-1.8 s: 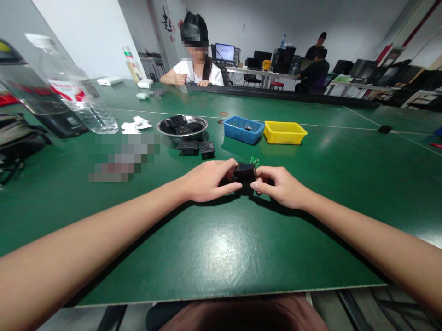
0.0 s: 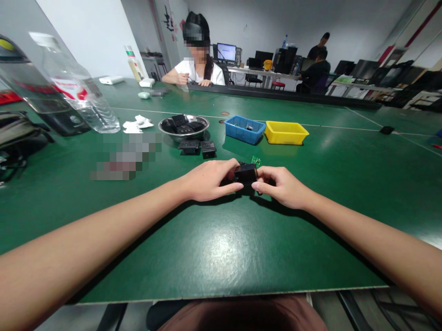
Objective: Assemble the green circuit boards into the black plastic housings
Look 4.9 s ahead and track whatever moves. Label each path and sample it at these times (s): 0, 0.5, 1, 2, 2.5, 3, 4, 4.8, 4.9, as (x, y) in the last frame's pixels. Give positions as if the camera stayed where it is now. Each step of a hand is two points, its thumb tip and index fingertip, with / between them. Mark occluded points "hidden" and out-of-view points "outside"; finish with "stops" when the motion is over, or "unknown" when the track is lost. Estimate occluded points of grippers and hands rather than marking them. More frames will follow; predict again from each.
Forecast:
green circuit board: (256, 161) (256, 161) (256, 161) (256, 161) (256, 161) (256, 161) (256, 170) (257, 166) (256, 166)
left hand: (243, 187)/(236, 177) (243, 187)/(236, 177) (243, 187)/(235, 178) (243, 187)/(236, 178) (243, 186)/(236, 177) (243, 188)/(240, 171) (240, 187)/(246, 174) stops
right hand: (250, 186)/(254, 187) (250, 186)/(254, 188) (250, 186)/(254, 187) (250, 187)/(255, 188) (250, 185)/(254, 188) (250, 185)/(254, 189) (260, 177)/(254, 172) (257, 176)/(262, 174) (257, 175)/(261, 175)

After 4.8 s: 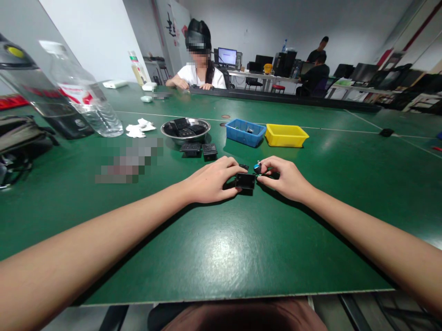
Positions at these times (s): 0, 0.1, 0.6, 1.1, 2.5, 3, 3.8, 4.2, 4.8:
right hand: (258, 178)/(263, 176) (258, 177)/(262, 177) (260, 174)/(257, 177) (262, 175)/(254, 170) (261, 176)/(256, 173) (261, 176)/(256, 173) (261, 173)/(258, 176) (261, 172)/(258, 174) (260, 173)/(259, 172)

